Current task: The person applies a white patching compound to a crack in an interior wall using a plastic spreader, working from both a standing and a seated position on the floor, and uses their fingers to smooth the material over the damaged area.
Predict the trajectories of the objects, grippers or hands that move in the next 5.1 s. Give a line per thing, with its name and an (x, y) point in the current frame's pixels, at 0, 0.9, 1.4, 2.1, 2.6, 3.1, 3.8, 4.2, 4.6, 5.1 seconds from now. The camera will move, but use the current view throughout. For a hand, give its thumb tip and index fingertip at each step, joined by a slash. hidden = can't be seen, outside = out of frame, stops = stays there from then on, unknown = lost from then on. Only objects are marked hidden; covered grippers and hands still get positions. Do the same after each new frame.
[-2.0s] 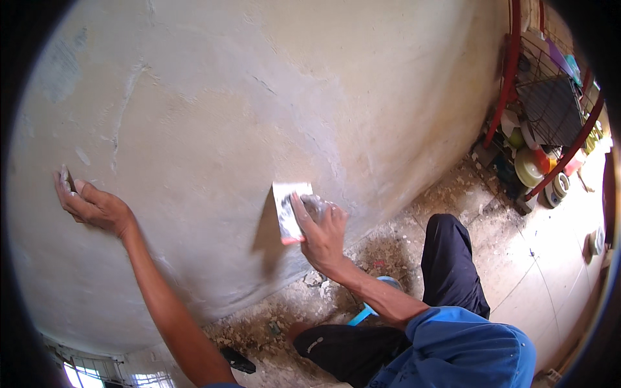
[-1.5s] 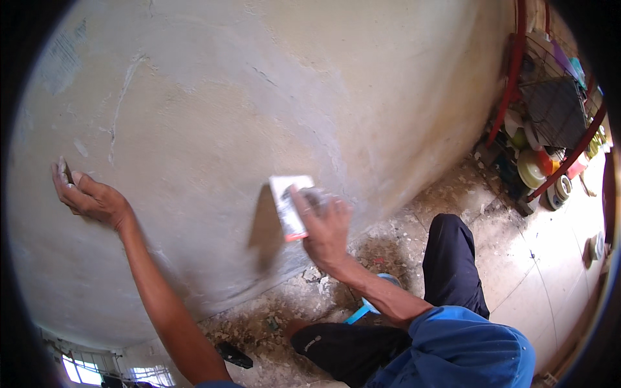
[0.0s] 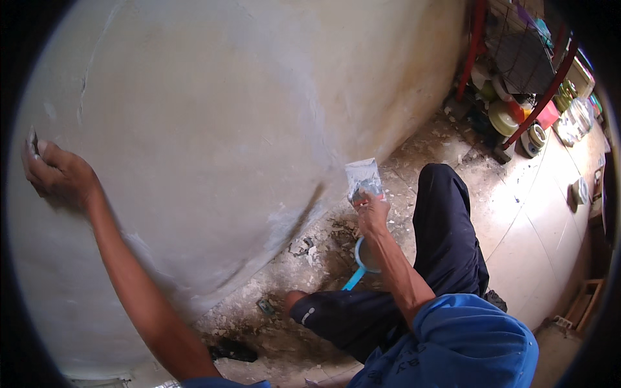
putty spreader with orange edge: (364, 181) (376, 189) (441, 132) (409, 105) (401, 123) (417, 125) (432, 123) (412, 125) (400, 121) (415, 105)
left hand: (36, 149)/(28, 133) (54, 180)/(39, 166) (55, 173)/(36, 169) unknown
right hand: (357, 189)/(360, 187) (405, 177)/(371, 190) (460, 131)/(437, 130) (409, 107)/(413, 109) (405, 122)/(400, 124) (418, 113)/(412, 117) (427, 112)/(417, 116) (413, 115)/(406, 121) (399, 123)/(397, 119) (413, 103)/(406, 107)

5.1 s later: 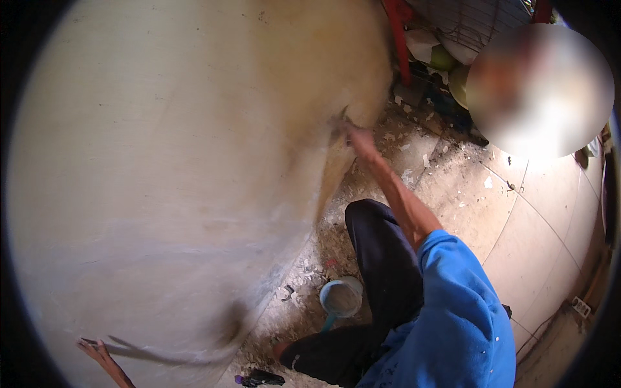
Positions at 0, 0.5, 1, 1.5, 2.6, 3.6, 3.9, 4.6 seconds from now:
putty spreader with orange edge: (346, 124) (360, 124) (353, 135) (304, 81) (278, 39) (275, 82) (322, 242) (332, 273)
right hand: (340, 125)/(338, 128) (356, 120)/(351, 128) (348, 136)/(345, 145) (301, 104)/(308, 72) (281, 62)/(279, 31) (278, 105)/(276, 71) (328, 250)/(328, 243) (337, 280)/(331, 269)

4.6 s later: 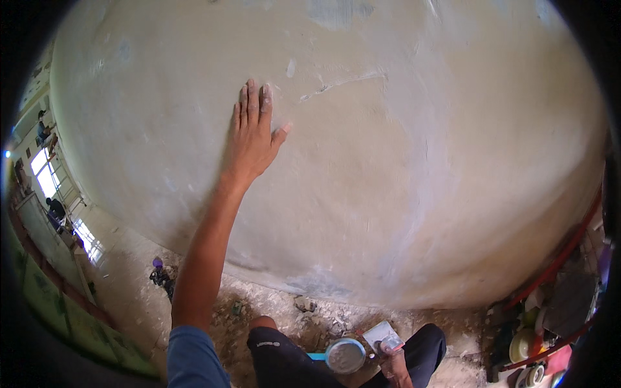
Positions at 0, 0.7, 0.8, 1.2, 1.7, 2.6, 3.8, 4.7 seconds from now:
putty spreader with orange edge: (383, 339) (385, 342) (383, 343) (384, 342) (385, 340) (402, 327) (365, 357) (354, 356)
left hand: (282, 124)/(264, 88) (290, 147)/(265, 109) (290, 146)/(265, 109) (288, 147)/(263, 114) (290, 146)/(264, 117) (289, 159)/(267, 130) (327, 372)/(319, 365) (331, 373)/(323, 368)
right hand: (383, 345)/(383, 336) (385, 348)/(383, 340) (383, 349)/(380, 341) (382, 347)/(379, 342) (381, 340)/(378, 337) (400, 335)/(409, 333) (368, 359)/(373, 358) (354, 356)/(359, 357)

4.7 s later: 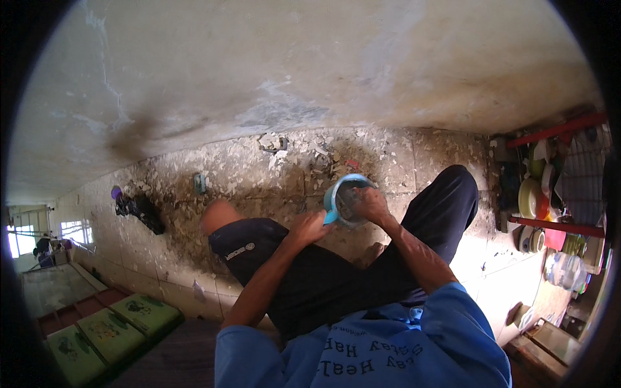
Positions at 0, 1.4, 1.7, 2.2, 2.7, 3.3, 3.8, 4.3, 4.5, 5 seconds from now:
left hand: (333, 228)/(322, 222) (311, 173)/(300, 169) (313, 174)/(302, 170) (313, 173)/(303, 168) (313, 174)/(301, 169) (315, 172)/(304, 168) stops

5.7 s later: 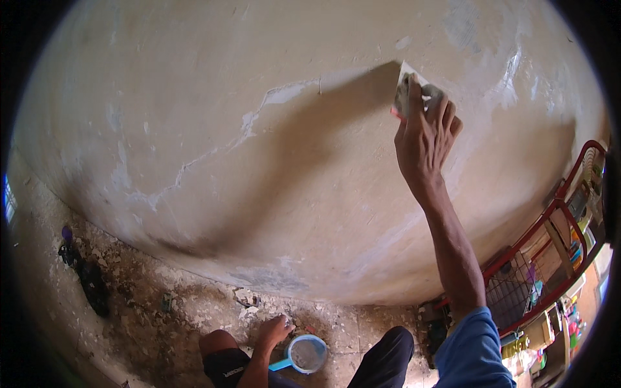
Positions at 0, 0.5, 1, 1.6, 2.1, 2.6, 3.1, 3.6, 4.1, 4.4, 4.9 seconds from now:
putty spreader with orange edge: (409, 94) (364, 84) (352, 178) (372, 175) (290, 123) (322, 168) (304, 90) (318, 107) (332, 106) (341, 167) (280, 156)
left hand: (295, 327)/(283, 324) (298, 333)/(287, 330) (326, 338)/(321, 330) (442, 354)/(444, 346) (392, 342)/(408, 324) (371, 334)/(381, 316) (376, 364)/(389, 343) (366, 371)/(382, 347) (367, 366)/(380, 344) (369, 366)/(383, 341) (375, 375)/(394, 351)
right hand: (401, 116)/(405, 81) (356, 108)/(356, 76) (352, 196)/(345, 166) (390, 179)/(376, 167) (307, 145)/(284, 121) (334, 192)/(313, 163) (320, 103)/(299, 77) (325, 126)/(300, 99) (355, 132)/(321, 99) (357, 168)/(335, 138) (296, 169)/(277, 137)

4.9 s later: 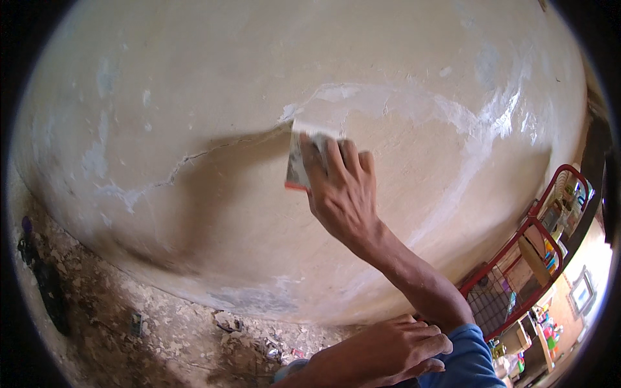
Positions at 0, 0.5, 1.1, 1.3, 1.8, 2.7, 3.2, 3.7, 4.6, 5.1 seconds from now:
putty spreader with orange edge: (310, 156) (340, 171) (282, 172) (304, 159) (348, 119) (258, 190) (278, 183) (239, 189) (263, 218) (275, 298)
left hand: (443, 373)/(449, 347) (440, 375)/(447, 346) (454, 382)/(460, 356) outside/(464, 360) (449, 384)/(457, 355) (459, 376)/(469, 351) (448, 381)/(463, 349) (455, 379)/(466, 352) (450, 377)/(458, 352) (452, 381)/(457, 358)
right hand: (322, 173)/(314, 134) (353, 181)/(344, 144) (298, 188)/(277, 157) (315, 179)/(286, 151) (344, 154)/(333, 111) (263, 214)/(246, 179) (290, 199)/(276, 160) (252, 210)/(230, 178) (251, 230)/(234, 197) (287, 303)/(277, 282)

